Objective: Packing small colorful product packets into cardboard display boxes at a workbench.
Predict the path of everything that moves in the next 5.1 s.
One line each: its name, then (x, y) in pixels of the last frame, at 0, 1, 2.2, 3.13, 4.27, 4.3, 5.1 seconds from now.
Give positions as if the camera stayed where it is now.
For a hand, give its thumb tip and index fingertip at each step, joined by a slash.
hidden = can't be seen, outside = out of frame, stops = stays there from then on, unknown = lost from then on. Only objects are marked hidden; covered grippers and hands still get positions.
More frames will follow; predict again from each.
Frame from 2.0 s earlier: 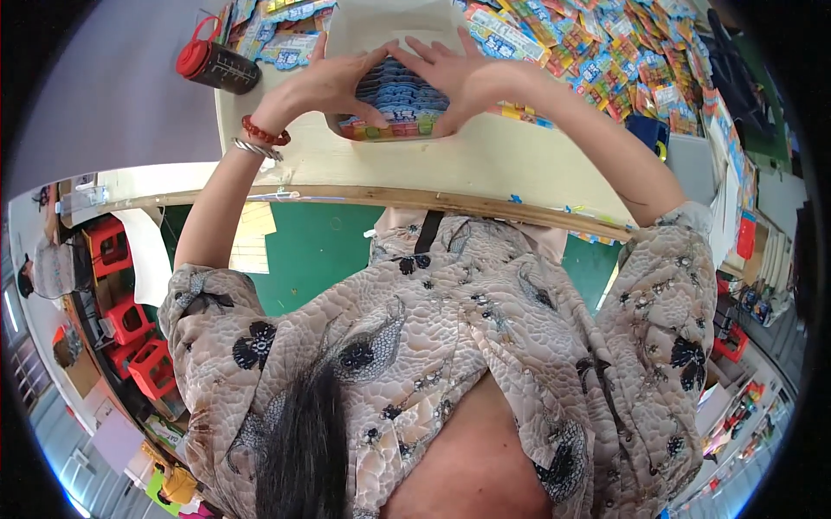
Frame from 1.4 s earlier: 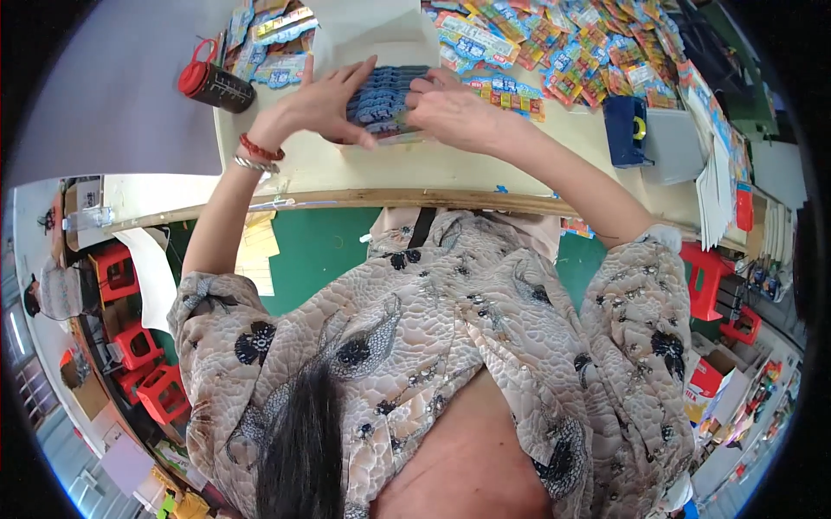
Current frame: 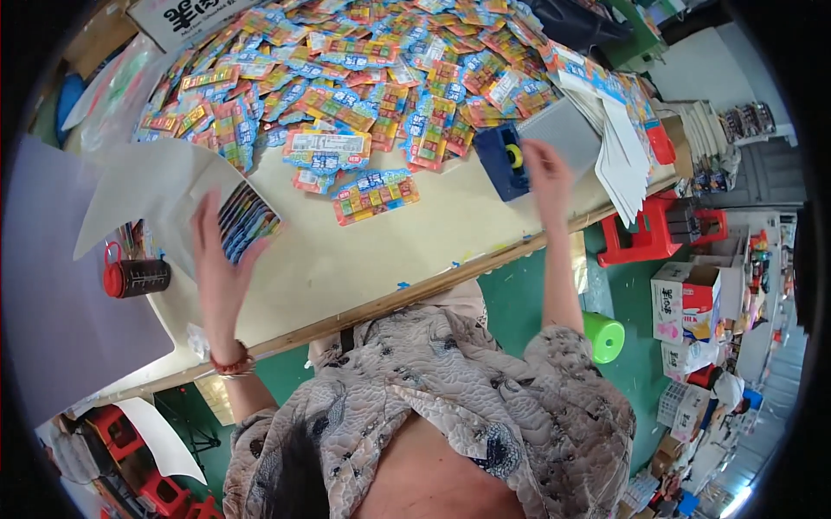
stack of colorful packets: (327, 147) (327, 177) (359, 235) (379, 250) (371, 236) (371, 236) (357, 249)
colorful candy packet: (374, 196) (374, 196) (355, 206) hidden hidden hidden hidden
left hand: (261, 239)/(217, 191) (329, 180)/(314, 169) (345, 255)/(342, 241) (374, 270)/(360, 246) (495, 265)/(500, 257) (492, 267)/(496, 258) (309, 329)/(277, 292)
right hand: (526, 152)/(524, 142) (374, 191)/(348, 155) (382, 204)/(369, 186) (382, 186)/(376, 176) (380, 237)/(350, 196) (380, 237)/(350, 196) (389, 248)/(362, 213)

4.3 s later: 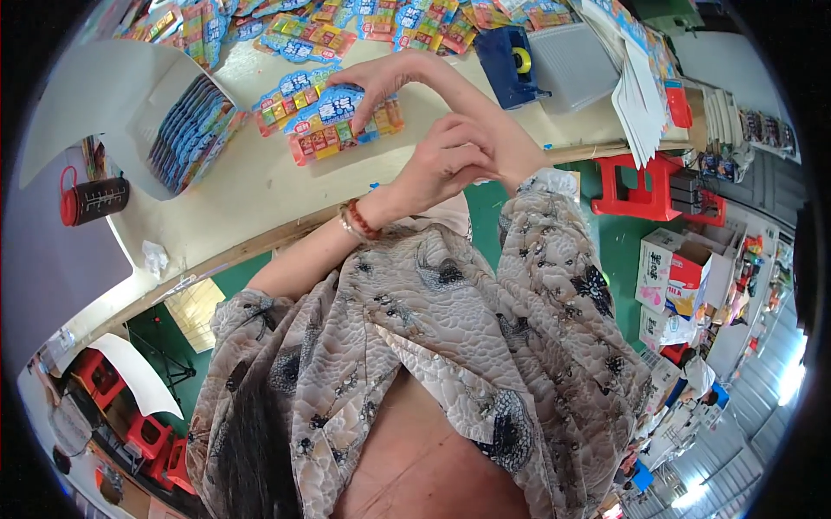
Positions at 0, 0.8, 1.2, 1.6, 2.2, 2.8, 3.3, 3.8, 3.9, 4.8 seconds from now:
stack of colorful packets: (344, 130) (334, 140) (347, 139) (347, 151) (333, 148) (336, 139) (333, 105) (357, 128) (357, 123) (363, 117)
colorful candy packet: (308, 39) (308, 39) (308, 39) (308, 39) (308, 39) (312, 48) (348, 72) hidden hidden hidden
colorful candy packet: hidden hidden hidden hidden hidden hidden (430, 22) (399, 53) (362, 70) hidden
left hand: (487, 179)/(493, 168) (267, 241)/(231, 199) (351, 171)/(300, 94) (334, 176)/(323, 144) (322, 176)/(304, 137) (330, 172)/(299, 133) (329, 135)/(289, 100) (344, 161)/(329, 118) (348, 156)/(326, 104) (347, 153)/(332, 93)
right hand: (357, 136)/(327, 94) (366, 148)/(336, 107) (369, 168)/(343, 100) (343, 99)/(325, 64) (332, 102)/(325, 67) (319, 57)/(329, 25) (407, 97)/(383, 87) (426, 51)/(406, 27) (390, 64)/(380, 56) outside

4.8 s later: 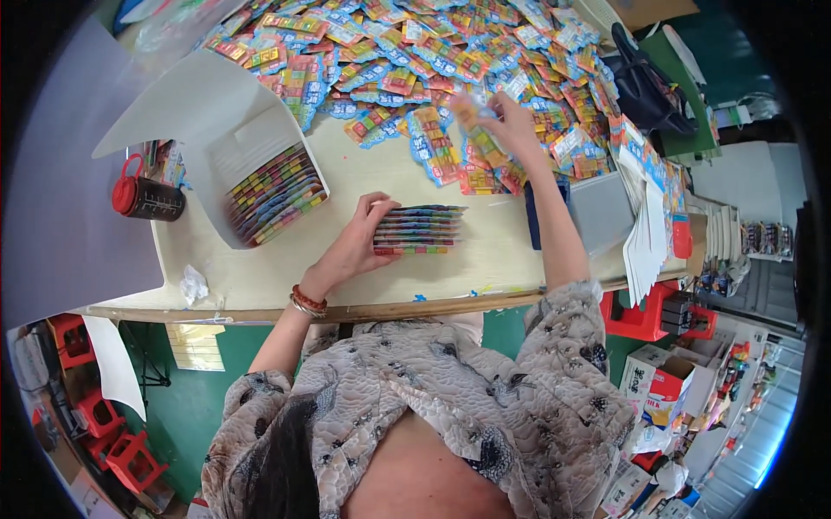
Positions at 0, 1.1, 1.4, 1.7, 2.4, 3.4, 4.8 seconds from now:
stack of colorful packets: (417, 231) (420, 237) (418, 237) (415, 231) (415, 215) (396, 218) (254, 135)
colorful candy packet: (478, 130) (431, 206) (430, 204) (426, 188) hidden hidden hidden
colorful candy packet: hidden (442, 52) (437, 58) (432, 155) hidden hidden hidden
left hand: (396, 255)/(400, 204) (397, 262)/(406, 202) (395, 262)/(403, 190) (392, 256)/(395, 186) (403, 241)/(368, 158) (377, 243)/(346, 182) (258, 168)/(202, 122)
right hand: (476, 121)/(488, 106) (440, 85)/(440, 61) (452, 76)/(450, 52) (457, 149)/(460, 137) (451, 189)/(441, 187) (428, 237)/(429, 167) (279, 93)/(253, 92)

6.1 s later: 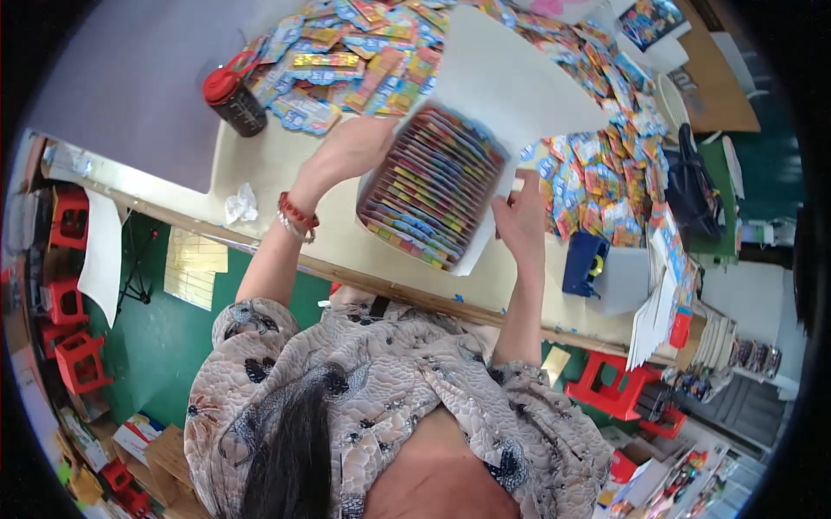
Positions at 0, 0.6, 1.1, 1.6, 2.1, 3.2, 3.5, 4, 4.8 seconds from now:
cardboard display box with printed lid: (432, 186) (453, 208) (455, 206) (460, 212) (466, 212) (453, 196) (452, 197) (453, 196) (467, 193)
stack of colorful packets: (449, 156) (474, 184) (469, 180) (476, 189) (483, 187) (472, 177) (470, 176) (471, 176) hidden
left hand: (389, 137)/(383, 132) (475, 178)/(469, 133) (441, 173)/(432, 130) (406, 211)/(415, 175) (419, 228)/(418, 188) (459, 271)/(474, 246) (452, 276)/(463, 246) (449, 281)/(462, 249) (451, 124)/(458, 119)
right hand: (497, 195)/(510, 175) (513, 171)/(512, 163) (505, 171)/(504, 169) (472, 149)/(472, 147) (445, 163)/(443, 154) (504, 224)/(505, 221) (486, 220)/(489, 210) (496, 204)/(529, 194) (520, 163)/(519, 148)

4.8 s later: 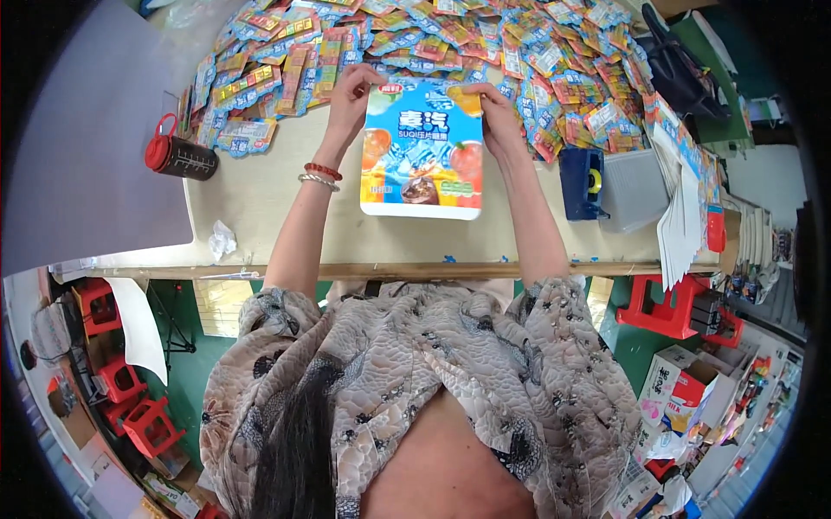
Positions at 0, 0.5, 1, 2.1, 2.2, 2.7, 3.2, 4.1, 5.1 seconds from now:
cardboard display box with printed lid: (422, 149) (420, 149) (423, 145) (423, 155) (423, 153) (416, 134) (417, 132) (415, 128) (415, 123)
left hand: (376, 89)/(380, 82) (381, 184)/(380, 141) (378, 192)/(379, 152) (391, 213)/(398, 189) (394, 212)/(409, 189) (388, 182)/(414, 158) (385, 163)/(395, 131) (374, 132)/(383, 111) (381, 160)/(388, 139)
right hand: (468, 97)/(460, 82) (462, 192)/(463, 139) (469, 191)/(464, 157) (468, 208)/(467, 189) (463, 208)/(462, 187) (454, 180)/(453, 161) (477, 160)/(483, 144) (424, 160)/(420, 150) (479, 161)/(483, 133)

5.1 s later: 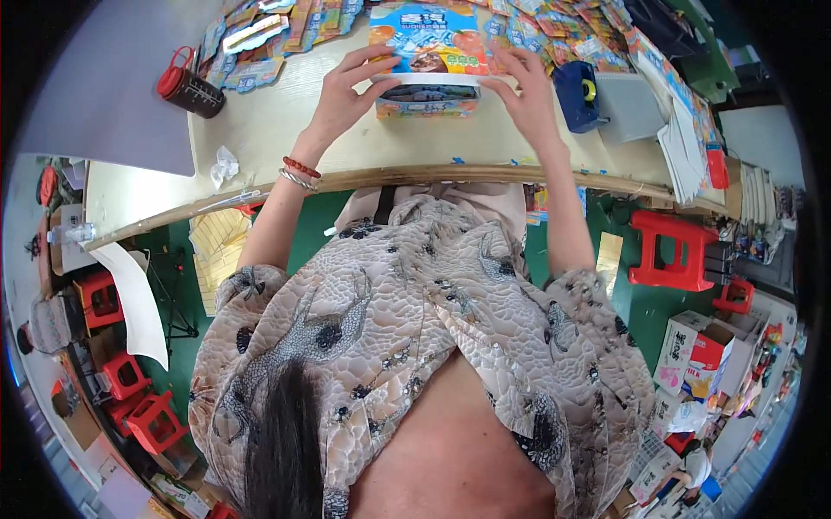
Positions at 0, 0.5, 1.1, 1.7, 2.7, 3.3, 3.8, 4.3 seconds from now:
cardboard display box with printed lid: (426, 52) (426, 57) (427, 61) (425, 68) (432, 67) (439, 66) (436, 74) (429, 69)
piece of clear tape: hidden hidden hidden hidden (583, 153) (457, 109) (447, 127) (438, 125)
left hand: (394, 82)/(402, 60) (391, 95)/(398, 79) (414, 116)/(419, 90) (408, 126)/(426, 109) (418, 124)/(437, 109) (432, 135)/(453, 104) (438, 133)/(447, 94) (439, 104)/(438, 92)
right hand: (488, 81)/(490, 55) (479, 95)/(470, 80) (463, 118)/(461, 95) (471, 131)/(462, 115) (583, 153)/(580, 157) (468, 119)/(460, 129) (452, 134)/(446, 137) (441, 133)/(432, 137)

